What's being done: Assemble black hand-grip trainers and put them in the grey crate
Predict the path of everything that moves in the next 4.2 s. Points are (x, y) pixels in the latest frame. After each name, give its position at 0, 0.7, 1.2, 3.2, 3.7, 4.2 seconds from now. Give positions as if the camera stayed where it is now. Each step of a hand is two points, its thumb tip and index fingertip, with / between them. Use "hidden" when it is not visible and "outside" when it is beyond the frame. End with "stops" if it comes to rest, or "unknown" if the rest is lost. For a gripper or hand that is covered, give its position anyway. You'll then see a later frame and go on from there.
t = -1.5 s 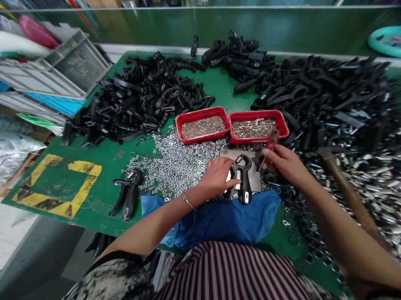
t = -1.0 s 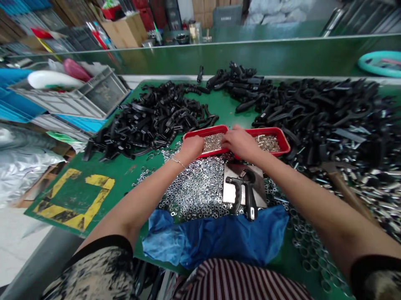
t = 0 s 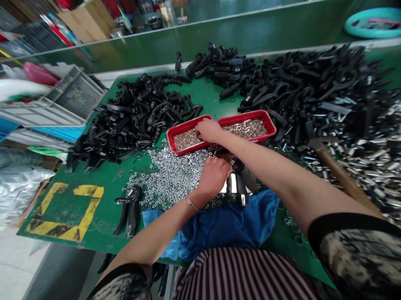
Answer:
wooden-handled hammer: (338, 171) (338, 171) (338, 171) (343, 179) (259, 183) (284, 183)
left hand: (233, 168)/(229, 169) (219, 155)/(221, 151) (189, 136)/(189, 138) (191, 141)/(191, 139) (213, 162)/(214, 162) (229, 157)/(231, 158)
right hand: (199, 135)/(199, 135) (245, 146)/(249, 145) (233, 172)/(231, 173) (321, 180)/(325, 177) (256, 183)/(262, 187) (272, 176)/(277, 186)

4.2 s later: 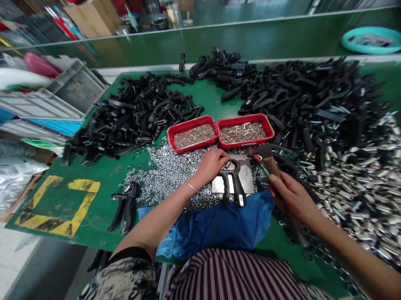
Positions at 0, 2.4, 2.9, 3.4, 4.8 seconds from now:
wooden-handled hammer: (280, 183) (355, 210) stops
black plastic grip handle with slotted head: hidden hidden (112, 138) (190, 173) (219, 180)
silver coil spring: hidden hidden hidden (298, 157) (244, 174)
left hand: (228, 158)/(229, 159) (141, 148)/(135, 149) (92, 132)/(101, 137) (188, 172)/(192, 172) (234, 184)/(230, 177)
right hand: (268, 178)/(272, 188) (343, 195)/(333, 187) unknown

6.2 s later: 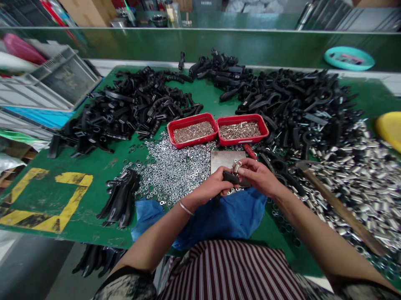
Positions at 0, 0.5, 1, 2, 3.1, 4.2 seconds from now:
black plastic grip handle with slotted head: (227, 179) (232, 189) (209, 167) (222, 161) (225, 162) (230, 175)
silver coil spring: (237, 167) (239, 177) (208, 148) (222, 149) (221, 147) (224, 155)
left hand: (237, 186)/(234, 175) (248, 195)/(245, 187) (219, 152)/(219, 157) (232, 149)/(234, 151) (233, 147)/(232, 152) (236, 154)/(235, 159)
right hand: (240, 170)/(239, 167) (238, 181)/(235, 178) (270, 167)/(266, 166) (263, 152)/(261, 148) (278, 146)/(278, 144) (255, 165)/(259, 159)

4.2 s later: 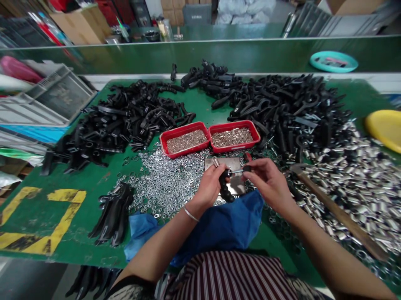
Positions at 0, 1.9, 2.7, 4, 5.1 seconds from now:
wooden-handled hammer: (329, 205) (329, 205) (319, 194) (314, 198) (290, 193)
black plastic grip handle with slotted head: (224, 183) (229, 190) (221, 180) (221, 180) (224, 178)
silver coil spring: (216, 163) hidden (236, 176) stops
left hand: (227, 163)/(227, 168) (237, 180)/(236, 183) (223, 139)/(223, 141) (218, 143)/(213, 143) (228, 171)/(225, 174)
right hand: (245, 174)/(249, 167) (243, 201)/(243, 200) (311, 188)/(307, 183) (318, 187)/(317, 186) (278, 190)/(280, 199)

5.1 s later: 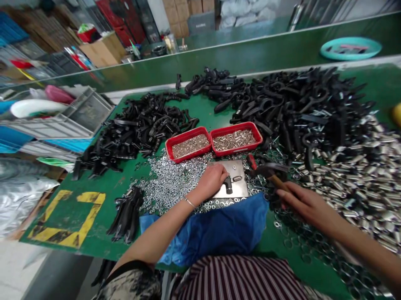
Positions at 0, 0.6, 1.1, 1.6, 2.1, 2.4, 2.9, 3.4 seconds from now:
wooden-handled hammer: (294, 196) (261, 191) (280, 191) (288, 192) (280, 183) stops
black plastic grip handle with slotted head: (225, 181) (223, 184) (223, 179) (219, 183) (226, 187) (235, 184) (243, 199) (249, 195)
silver coil spring: (237, 178) (235, 176) (234, 174) (234, 176) (242, 176) (247, 175) (251, 189) (254, 186)
left hand: (229, 174)/(225, 176) (232, 195)/(226, 166) (234, 192)/(226, 167) (244, 221)/(251, 218) (235, 196)/(227, 180) (232, 190)/(225, 175) (223, 118)/(225, 112) (231, 104)/(228, 106)
right hand: (278, 193)/(283, 202) (251, 187)/(257, 190) (261, 174)/(260, 184) (290, 174)/(283, 172) (235, 181)/(236, 180) (244, 178)/(243, 173) (251, 186)/(242, 189) (255, 181)/(244, 187)

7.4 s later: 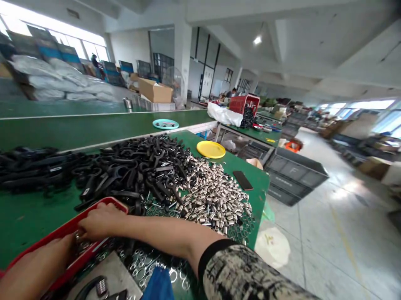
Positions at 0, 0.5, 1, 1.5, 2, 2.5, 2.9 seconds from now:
wooden-handled hammer: (182, 235) (182, 235) (182, 235) (182, 231) (182, 227) (182, 224) (163, 232)
black plastic grip handle with slotted head: (115, 296) (115, 296) (115, 296) (115, 296) (115, 296) outside outside
black hooked grip handle: (86, 289) (86, 289) (86, 289) (86, 289) (86, 289) outside outside
right hand: (78, 238)/(85, 235) (73, 234)/(79, 230) (134, 149)/(133, 149) (97, 269)/(101, 271) (93, 276)/(100, 275) (152, 244)/(158, 236) (132, 261)/(124, 252)

